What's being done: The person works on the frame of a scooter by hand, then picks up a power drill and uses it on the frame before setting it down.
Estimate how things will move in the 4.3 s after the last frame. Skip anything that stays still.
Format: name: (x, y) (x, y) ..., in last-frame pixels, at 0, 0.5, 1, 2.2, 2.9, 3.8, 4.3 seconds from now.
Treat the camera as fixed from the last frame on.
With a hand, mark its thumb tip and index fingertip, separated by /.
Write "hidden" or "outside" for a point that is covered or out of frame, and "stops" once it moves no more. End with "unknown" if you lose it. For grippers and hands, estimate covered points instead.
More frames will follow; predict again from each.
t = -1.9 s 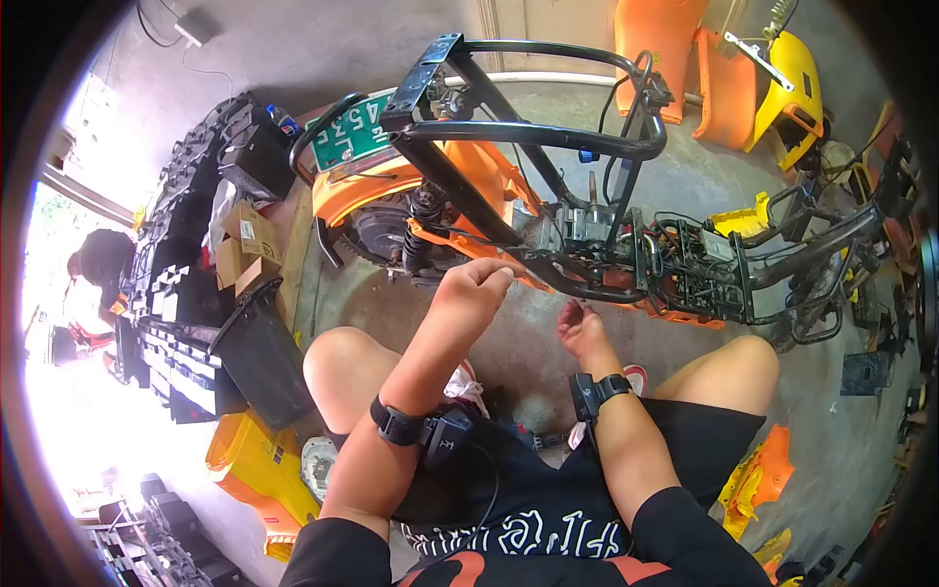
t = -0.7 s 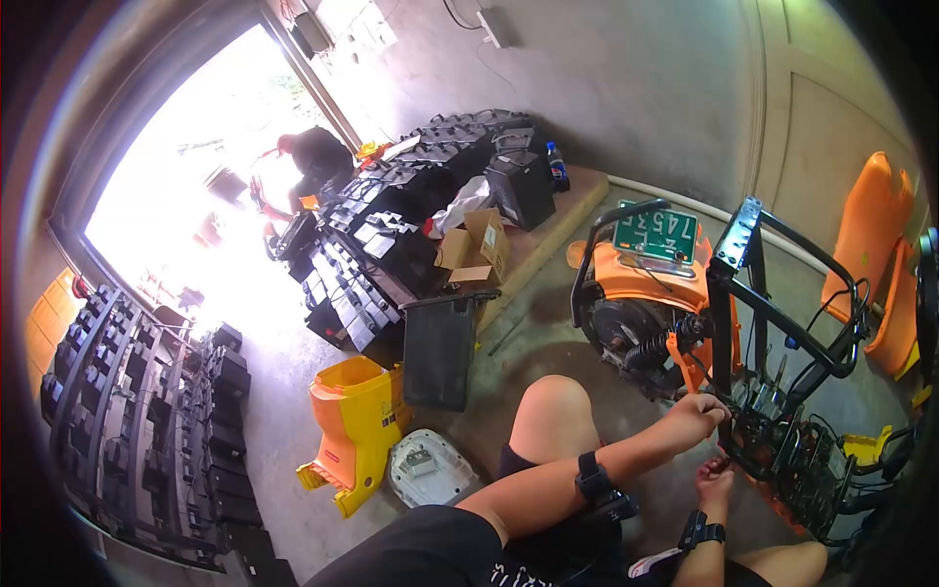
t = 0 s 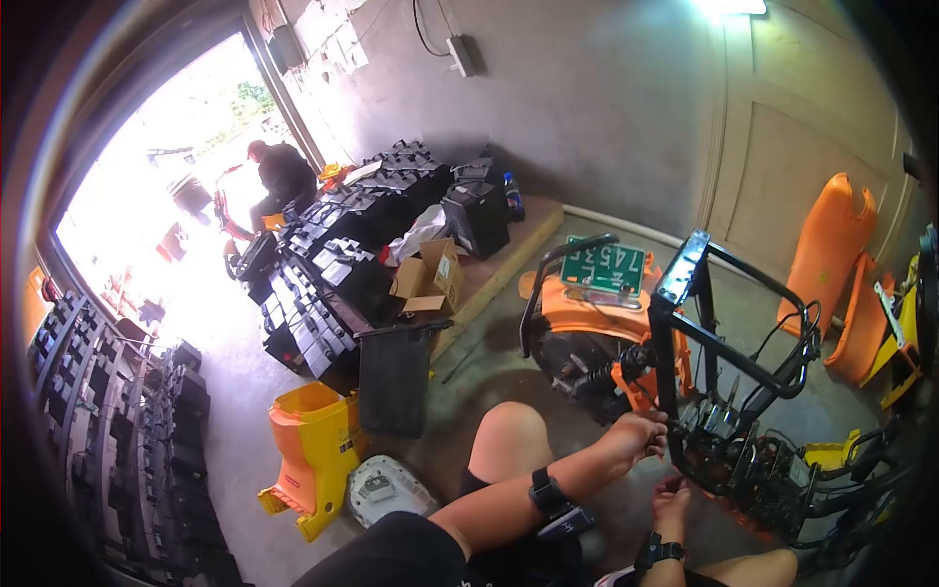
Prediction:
left hand: (661, 430)/(668, 417) (644, 403)/(649, 400) (642, 407)/(649, 406) (656, 412)/(664, 415) stops

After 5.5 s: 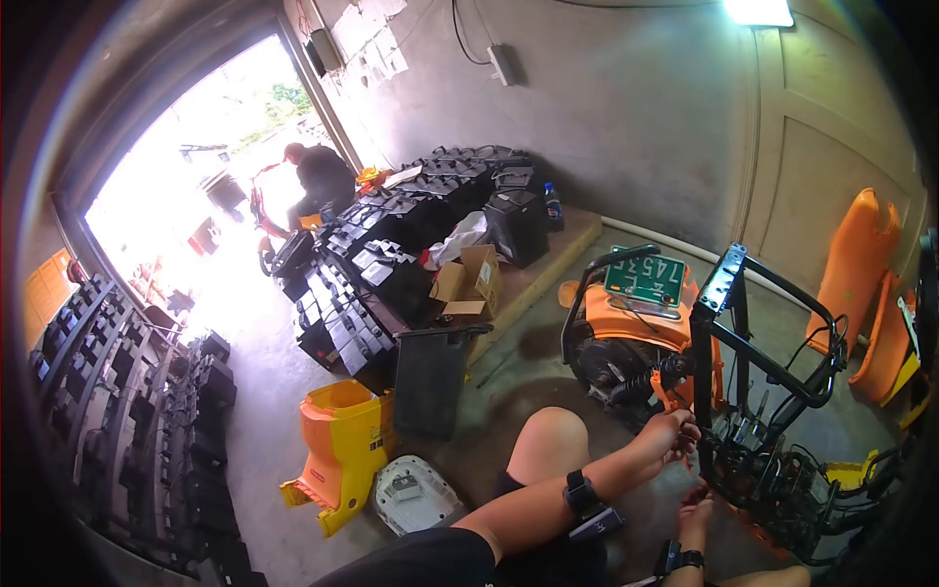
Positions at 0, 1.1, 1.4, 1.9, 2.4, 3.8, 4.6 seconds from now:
small dark metal bolt: hidden hidden hidden hidden (691, 499) (727, 548) (751, 542)
small dark metal bolt: hidden (684, 435) (683, 436) (686, 439) (708, 446) (691, 510) (674, 521)
left hand: (687, 412)/(694, 420) (693, 421)/(696, 423) (694, 422)/(697, 425) (697, 424)/(698, 427) (713, 428)/(722, 434) (701, 492)/(707, 501) (680, 510)/(680, 514)
right hand: (711, 488)/(707, 485) (713, 488)/(710, 487) (714, 489)/(706, 489) (712, 490)/(706, 488) (698, 489)/(691, 493) (742, 536)/(736, 537) (749, 539)/(749, 538)

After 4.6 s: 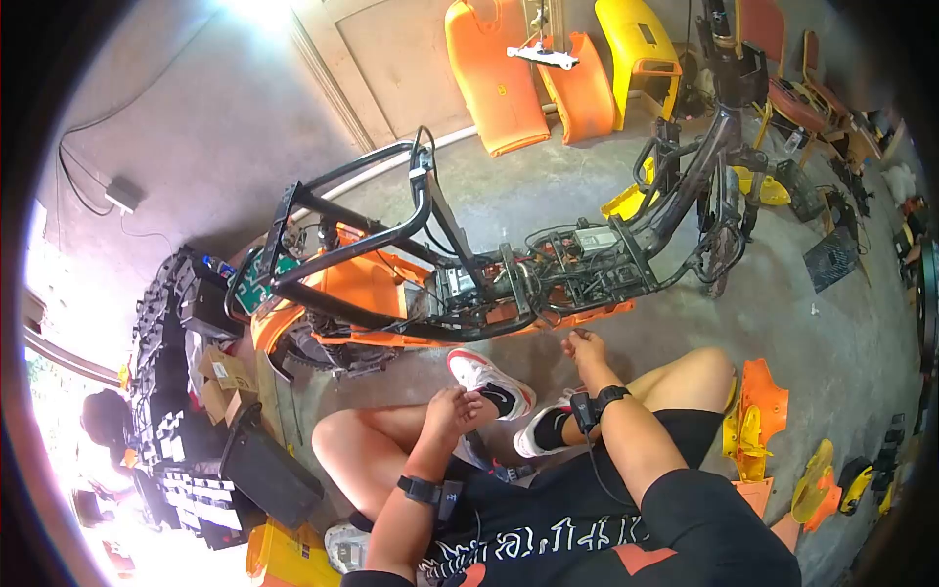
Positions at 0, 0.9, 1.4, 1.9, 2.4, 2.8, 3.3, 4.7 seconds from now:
small dark metal bolt: (577, 333) (567, 325) (563, 325) (558, 325) (561, 325) (561, 332) (556, 336) (560, 326)
right hand: (570, 333)/(572, 332) (567, 323)/(566, 323) (566, 322)/(565, 325) (566, 321)/(561, 327) (568, 323)/(562, 325) (569, 323)/(564, 322) (565, 322)/(554, 323) (571, 320)/(562, 324)

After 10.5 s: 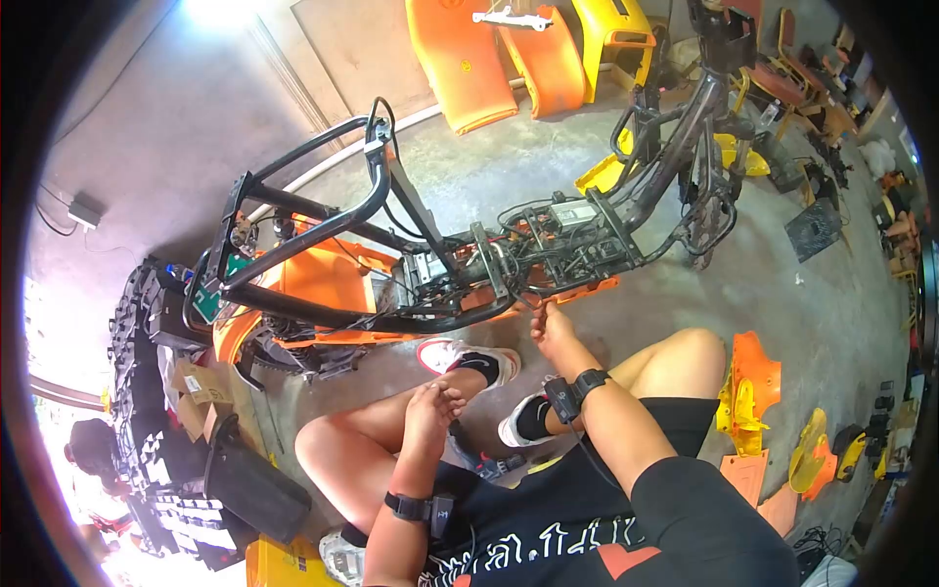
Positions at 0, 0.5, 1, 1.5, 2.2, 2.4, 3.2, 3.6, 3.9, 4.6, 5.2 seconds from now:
small dark metal bolt: (443, 396) (446, 393) (448, 395) (449, 395) (446, 393) (450, 396) (449, 398) (449, 398) (451, 399) (454, 376) (612, 307)
left hand: (437, 385)/(447, 384) (437, 385)/(449, 384) (437, 383)/(449, 383) (438, 384)/(449, 384) (438, 385)/(454, 383) (440, 386)/(457, 383) (442, 386)/(456, 386) (442, 387)/(457, 386) (443, 389)/(458, 388) (428, 374)/(467, 370) (457, 377)/(479, 380)
right hand: (551, 299)/(541, 307) (549, 303)/(541, 308) (550, 299)/(539, 306) (551, 303)/(539, 309) (549, 300)/(541, 307) (549, 299)/(541, 308) (549, 301)/(540, 310) (550, 301)/(542, 308) (548, 303)/(540, 311) (465, 380)/(467, 370) (615, 298)/(613, 297)

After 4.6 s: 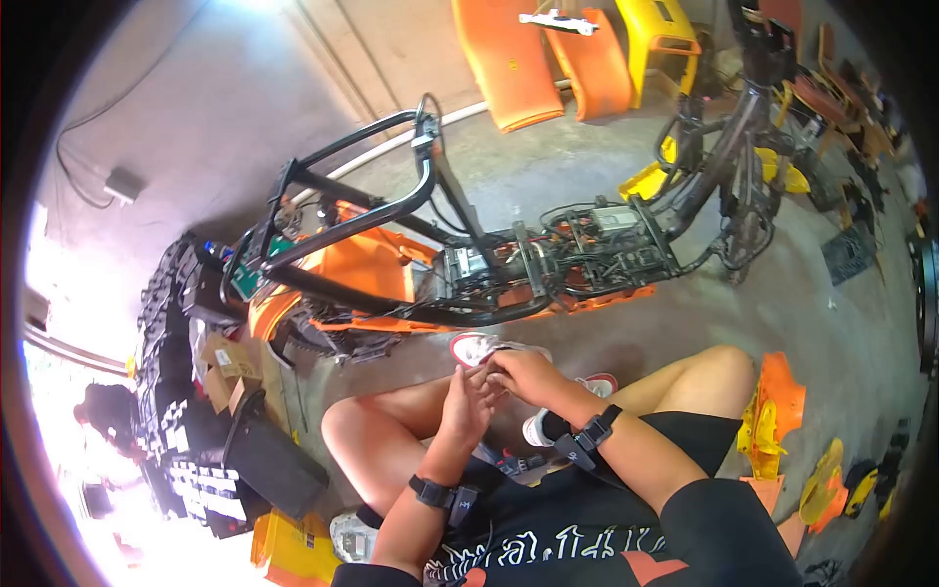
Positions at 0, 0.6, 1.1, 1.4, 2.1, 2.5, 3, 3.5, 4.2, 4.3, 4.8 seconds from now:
small dark metal bolt: (486, 370) (647, 315) (644, 297) stops
left hand: (460, 366)/(499, 365) (488, 372)/(509, 376) (486, 373)/(504, 377) (488, 374)/(504, 376) (487, 374)/(503, 377) (488, 376)/(503, 377) (490, 375)/(504, 377) (485, 375)/(497, 376) stops
right hand: (496, 375)/(499, 365) (649, 307)/(648, 305) (644, 293)/(645, 293) (644, 291)/(645, 293) (643, 292)/(642, 293) (646, 289)/(638, 296) stops

